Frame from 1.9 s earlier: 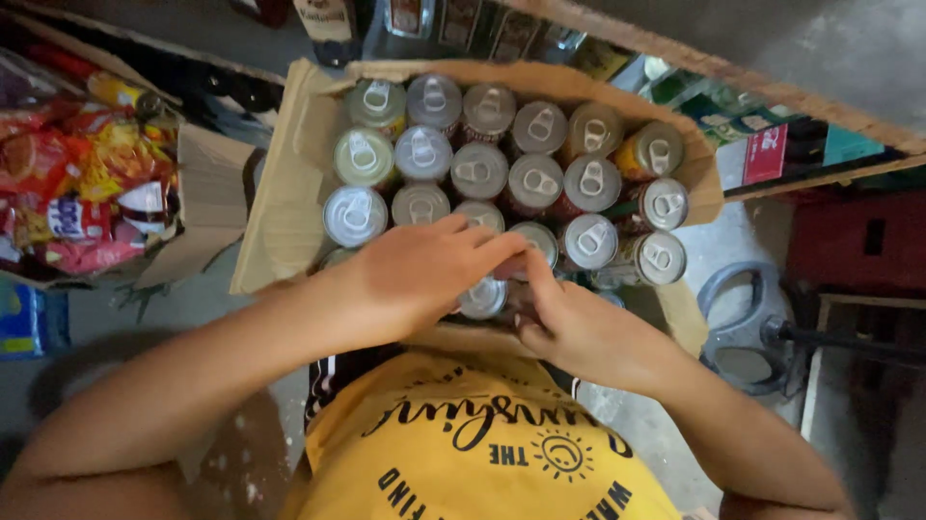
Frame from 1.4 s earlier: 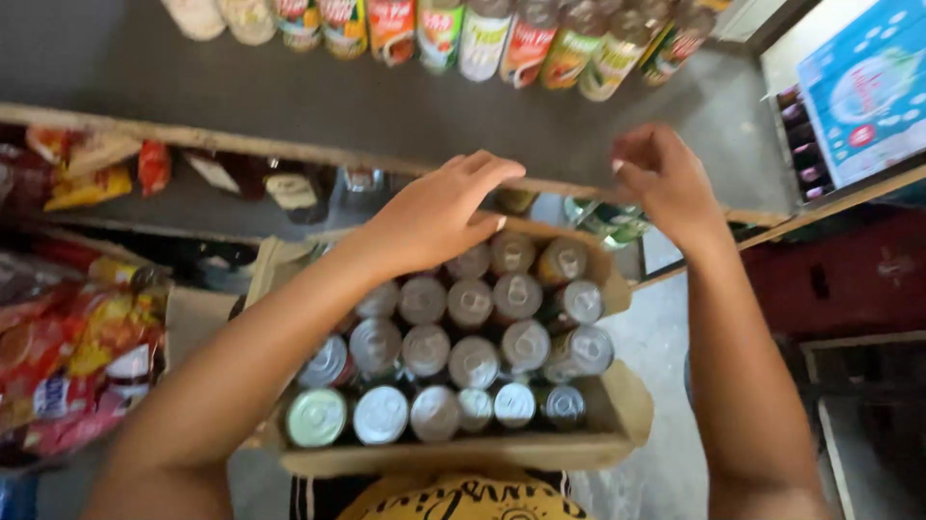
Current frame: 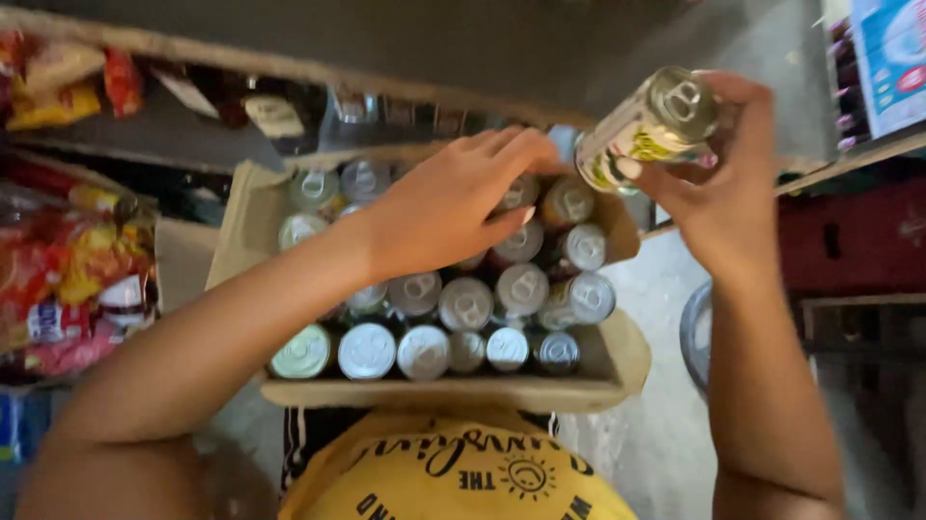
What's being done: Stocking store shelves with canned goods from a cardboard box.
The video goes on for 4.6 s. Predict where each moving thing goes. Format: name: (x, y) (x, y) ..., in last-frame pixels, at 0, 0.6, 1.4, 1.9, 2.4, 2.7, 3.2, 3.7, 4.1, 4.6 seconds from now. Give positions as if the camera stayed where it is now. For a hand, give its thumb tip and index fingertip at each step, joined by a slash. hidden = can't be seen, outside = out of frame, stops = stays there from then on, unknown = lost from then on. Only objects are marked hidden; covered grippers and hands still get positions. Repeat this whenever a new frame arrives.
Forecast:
pale yellow can with gold lid: (647, 130) (498, 343) (459, 362) (481, 368) stops
lime green Fresca can: outside outside outside outside outside outside (600, 36) (583, 238) (561, 348) (535, 359)
left hand: (529, 215)/(551, 158) (453, 342)/(479, 286) (445, 377)/(471, 329) (489, 257)/(507, 201) (577, 49)/outside (583, 48)/outside (589, 69)/outside (585, 253)/(565, 197) (547, 374)/(551, 316) (516, 374)/(526, 324)
right hand: (633, 168)/(698, 97) (525, 384)/(508, 301) (492, 390)/(481, 335) (578, 256)/(576, 217) (610, 33)/outside outside (592, 75)/(632, 26) (605, 263)/(614, 196) (581, 383)/(580, 306) (547, 391)/(559, 331)

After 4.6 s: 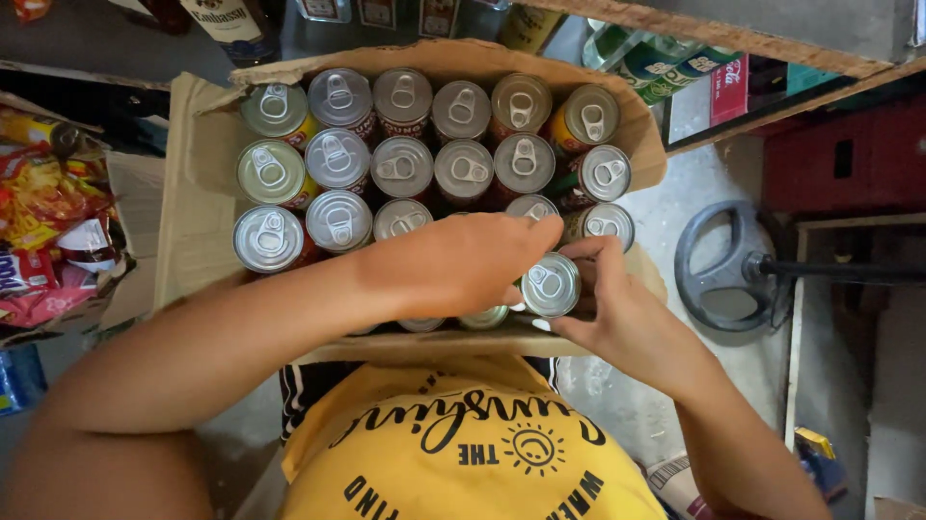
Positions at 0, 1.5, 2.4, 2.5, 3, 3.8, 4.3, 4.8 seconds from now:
lime green Fresca can: (548, 286) (578, 288) stops
red Uni Pak can: hidden outside outside (813, 5) (678, 293) (606, 327) (598, 337) hidden
left hand: (521, 303)/(533, 249) outside outside (782, 62)/outside (678, 308)/(657, 244) (579, 315)/(600, 290) (576, 43)/outside outside
right hand: (551, 322)/(567, 258) outside (706, 13)/outside (739, 96)/outside (677, 328)/(682, 239) (612, 327)/(631, 280) (671, 103)/(686, 57) outside

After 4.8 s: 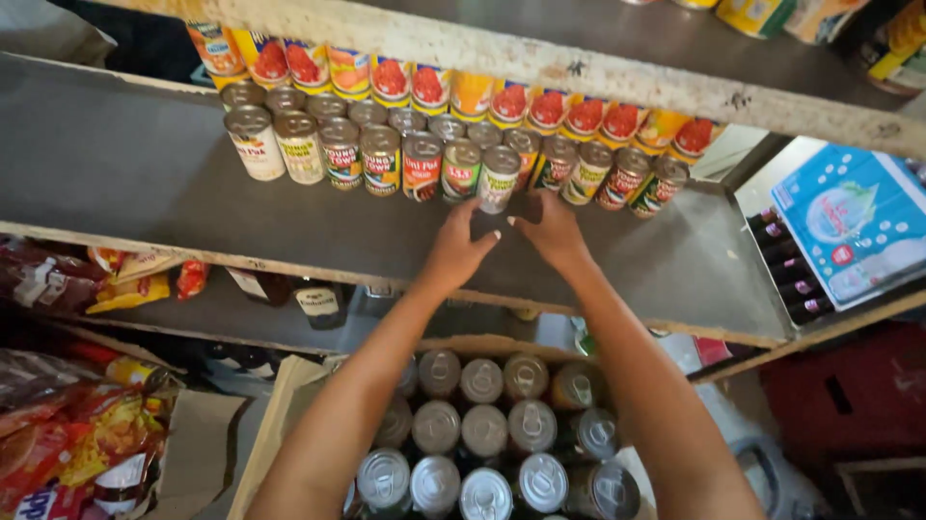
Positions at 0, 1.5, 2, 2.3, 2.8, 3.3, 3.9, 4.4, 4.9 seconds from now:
white Young's Town mackerel can: (496, 179) outside outside outside hidden hidden hidden outside outside
green 555 sardines can: (460, 170) (460, 170) (460, 170) (460, 170) (460, 170) (460, 170) (453, 166) (505, 184) outside
left hand: (496, 235)/(479, 198) (787, 52)/outside outside outside outside (445, 175)/(444, 159) (453, 201)/(440, 174) (506, 212)/(475, 167) (781, 29)/outside
right hand: (511, 221)/(528, 197) (746, 60)/(850, 15) (690, 1)/outside outside outside (499, 198)/(504, 178) (445, 185)/(472, 158) (505, 224)/(531, 191) outside

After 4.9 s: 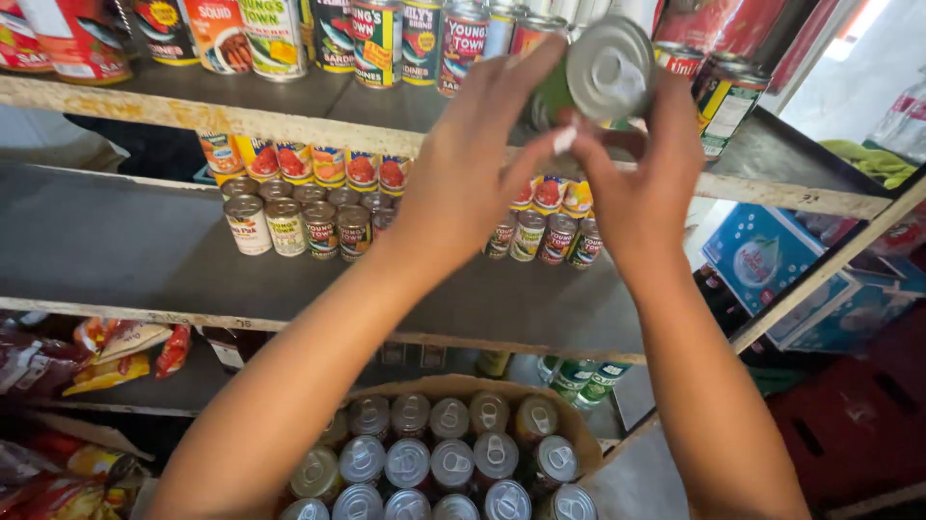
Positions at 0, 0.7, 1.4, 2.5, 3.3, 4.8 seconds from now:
green 555 sardines can: (590, 79) (511, 74) hidden hidden (479, 45) (479, 45)
red-orange Uni Pak squid can: hidden hidden hidden (381, 234) (420, 217) (542, 65)
left hand: (563, 139)/(544, 47) (485, 89)/(479, 90) (472, 121)/(472, 80) (378, 273)/(368, 242) (425, 258)/(384, 208) (517, 105)/(516, 83)
right hand: (563, 123)/(629, 59) (531, 109)/(530, 90) (562, 120)/(571, 89) (374, 255)/(398, 235) (430, 252)/(456, 209) (558, 118)/(551, 82)

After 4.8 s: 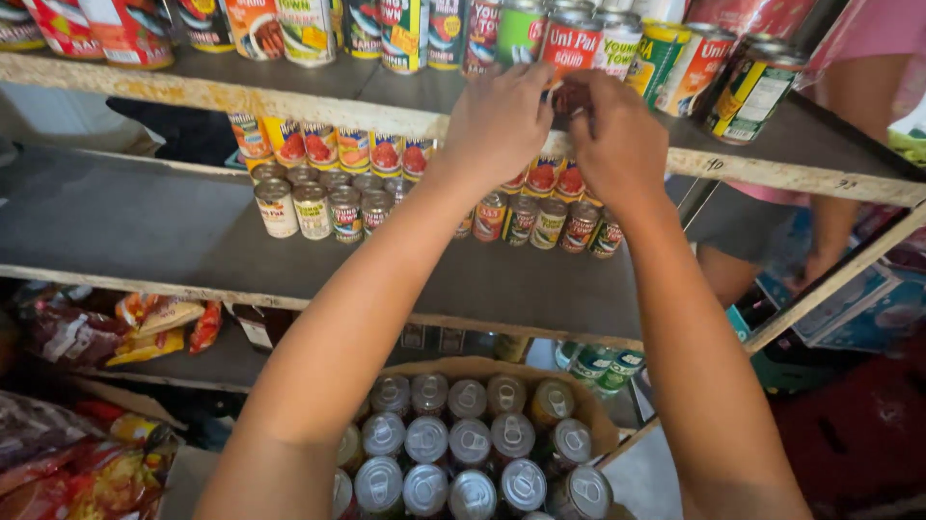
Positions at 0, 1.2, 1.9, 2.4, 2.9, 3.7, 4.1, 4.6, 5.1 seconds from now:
green and yellow Young's Town sardines can: (378, 212) (371, 218) (381, 245) (459, 176) (485, 56) (468, 35) (469, 39) (471, 44) (472, 49)
left hand: (543, 101)/(542, 79) (359, 240)/(347, 214) (373, 254)/(355, 241) (425, 220)/(395, 176) (471, 66)/(441, 27) (462, 36)/(452, 55) (453, 60)/(441, 42) (326, 206)/(320, 184) (335, 245)/(314, 220)
right hand: (584, 115)/(578, 78) (381, 234)/(388, 209) (383, 253)/(395, 228) (458, 221)/(489, 151) (496, 73)/(516, 19) (475, 92)/(476, 68) (516, 72)/(516, 51) (395, 229)/(387, 208) (344, 236)/(353, 219)

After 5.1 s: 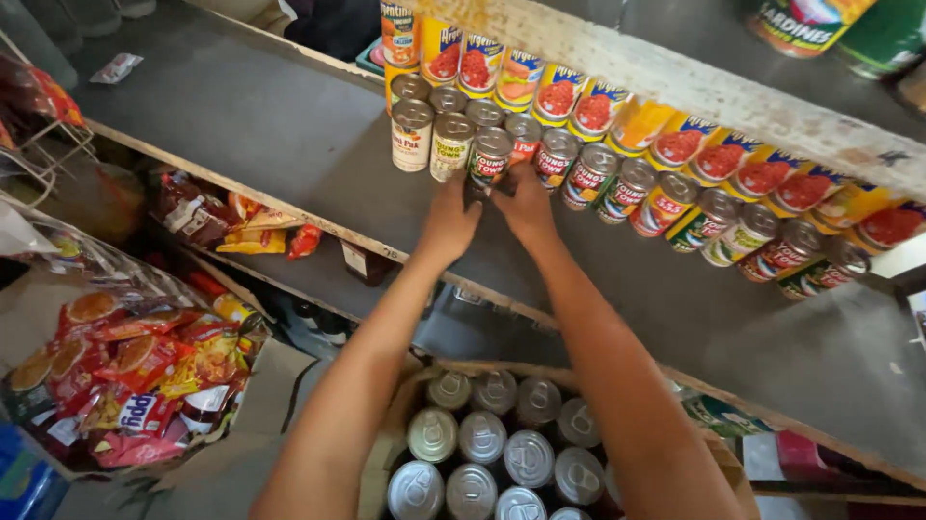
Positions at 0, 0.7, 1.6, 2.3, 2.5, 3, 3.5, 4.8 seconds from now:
dark green Young's Town sardines can: (489, 159) (512, 203) outside (855, 1) outside outside outside hidden
left hand: (477, 203)/(461, 166) (494, 223)/(488, 198) outside (725, 55)/(740, 55) (737, 43)/(747, 37) (700, 51)/(698, 1) (703, 51)/(694, 8) (443, 204)/(426, 162)
right hand: (487, 193)/(503, 174) (507, 215)/(533, 196) outside (889, 58)/(875, 60) (879, 70)/(843, 51) (852, 87)/outside (865, 37)/(866, 19) (475, 199)/(478, 159)

